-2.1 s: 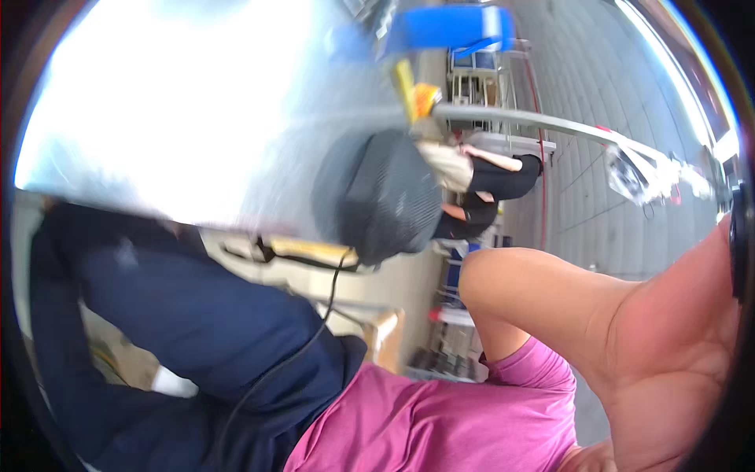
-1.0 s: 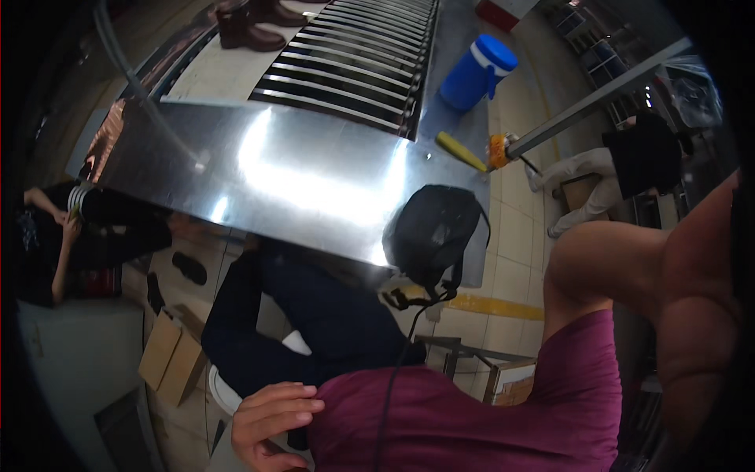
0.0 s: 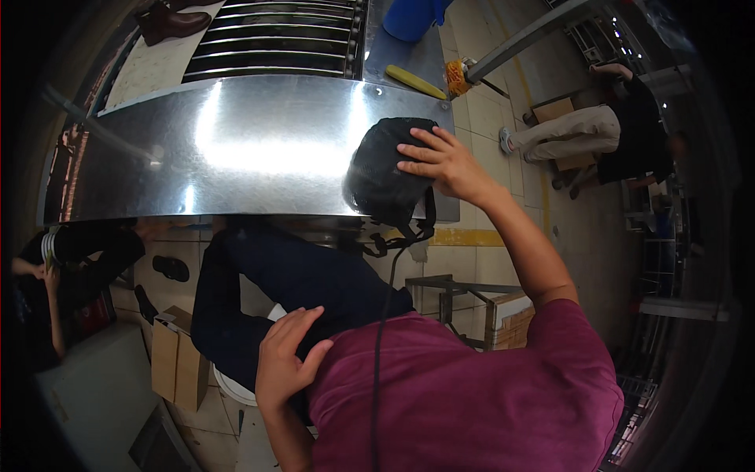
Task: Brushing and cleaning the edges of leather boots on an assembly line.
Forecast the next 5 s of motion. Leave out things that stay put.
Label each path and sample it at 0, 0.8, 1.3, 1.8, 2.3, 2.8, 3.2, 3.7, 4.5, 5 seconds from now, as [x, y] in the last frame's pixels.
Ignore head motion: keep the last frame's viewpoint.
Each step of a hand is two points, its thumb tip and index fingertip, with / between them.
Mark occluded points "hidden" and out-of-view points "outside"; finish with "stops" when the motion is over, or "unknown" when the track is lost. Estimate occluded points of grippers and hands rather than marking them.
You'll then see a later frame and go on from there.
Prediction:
black mesh bag with straps: [392, 168] [391, 317] [75, 380] [112, 354] [166, 363] outside outside outside hidden hidden
right hand: [433, 176]/[401, 166] [477, 187]/[460, 165] unknown

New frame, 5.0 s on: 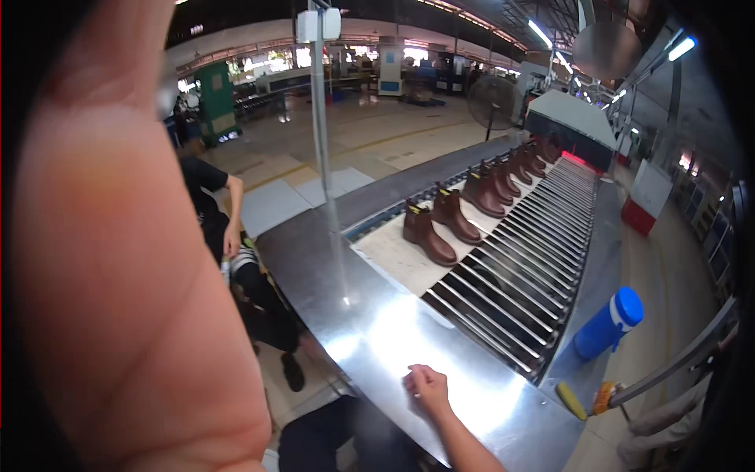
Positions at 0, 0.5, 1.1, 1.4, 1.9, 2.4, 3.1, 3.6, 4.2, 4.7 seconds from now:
right hand: [416, 351]/[410, 357] [418, 333]/[412, 336] [418, 335]/[413, 337] [414, 332]/[411, 332] [412, 337]/[409, 337] [416, 340]/[413, 339] [421, 342]/[414, 344] [418, 353]/[415, 354] stops

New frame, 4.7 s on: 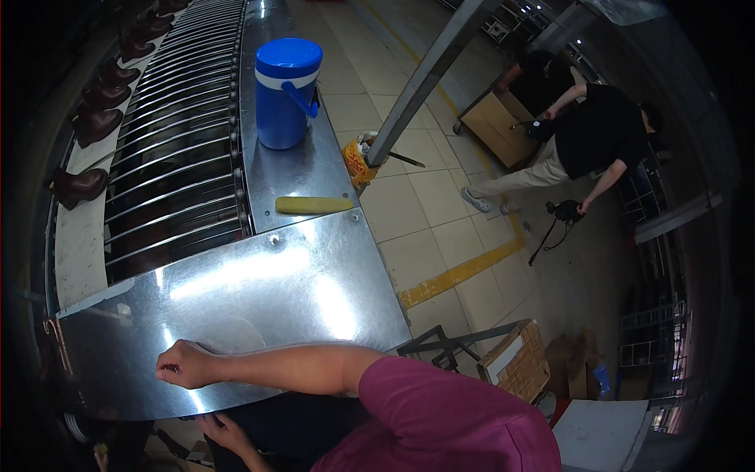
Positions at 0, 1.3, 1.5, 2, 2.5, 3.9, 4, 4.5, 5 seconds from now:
left hand: [215, 413]/[205, 408] [233, 416]/[219, 406] [236, 408]/[220, 401] [232, 401]/[217, 397] [228, 393]/[212, 386] [233, 409]/[219, 399] stops
right hand: [161, 376]/[165, 374] [174, 359]/[175, 358] [181, 347]/[181, 348] [177, 336]/[179, 338] [176, 323]/[178, 324] [183, 348]/[184, 349] stops

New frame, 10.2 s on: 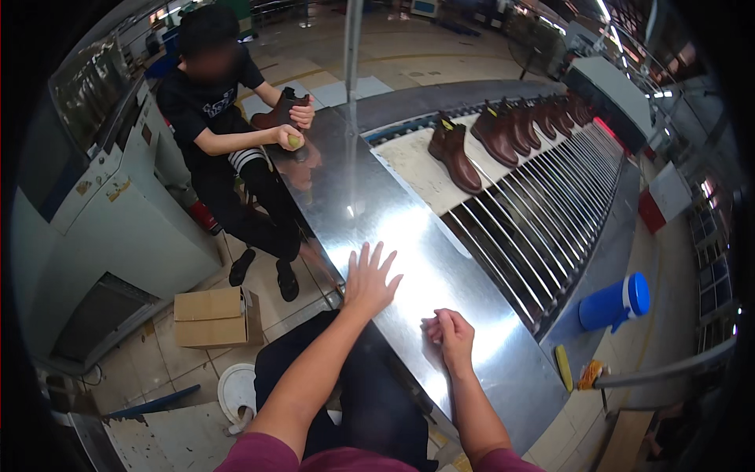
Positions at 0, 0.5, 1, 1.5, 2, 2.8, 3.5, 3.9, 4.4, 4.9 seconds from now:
brown leather boot: [453, 155] [453, 155] [454, 153] [455, 151] [460, 149] [455, 312] [455, 307] [432, 317] [390, 379] [392, 382]
left hand: [401, 276]/[393, 252] [406, 280]/[398, 255] [407, 281]/[399, 255] [408, 280]/[401, 255] [414, 275]/[405, 250] [414, 271]/[405, 246] [409, 314]/[400, 286] [434, 341]/[419, 307] [380, 402]/[387, 358] [386, 406]/[389, 361]
right hand: [440, 312]/[432, 311] [467, 194]/[480, 179] [458, 185]/[475, 161] [451, 179]/[475, 164] [455, 170]/[468, 158] [447, 344]/[475, 317] [441, 337]/[474, 310] [401, 383]/[425, 352] [562, 358]/[578, 349] [565, 355]/[575, 351]

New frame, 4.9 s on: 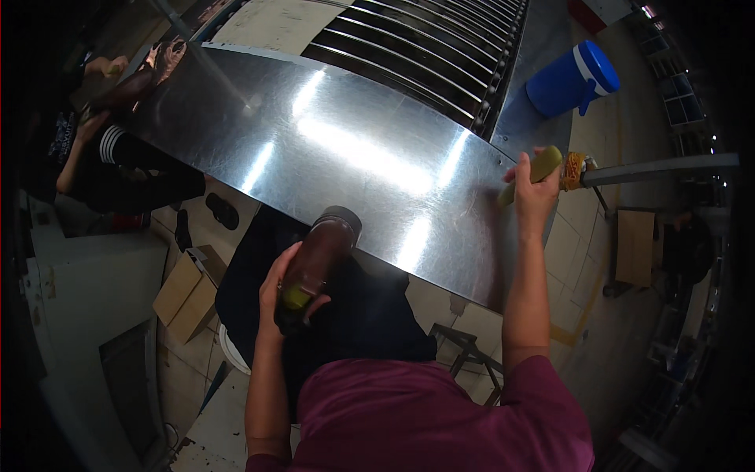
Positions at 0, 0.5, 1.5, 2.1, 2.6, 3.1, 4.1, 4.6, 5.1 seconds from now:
brown leather boot: [316, 268] [323, 274] [315, 271] [315, 266] [302, 263] [327, 255] [385, 237] [373, 235] [374, 226]
yellow-green stick tool: [531, 175] [378, 170] [383, 173] [400, 211] [409, 195] [443, 204] [500, 219] [453, 172] [469, 161]
left hand: [329, 295]/[298, 246] [336, 307]/[302, 255] [330, 295]/[301, 253] [330, 287]/[298, 252] [280, 264]/[268, 244] unknown
right hand: [521, 156]/[534, 149] [374, 126]/[354, 125] [363, 147]/[352, 146] [371, 188]/[353, 190] [390, 170]/[384, 158] [425, 181]/[422, 177] [494, 196]/[476, 184] [426, 155]/[419, 154] [466, 130]/[445, 127]

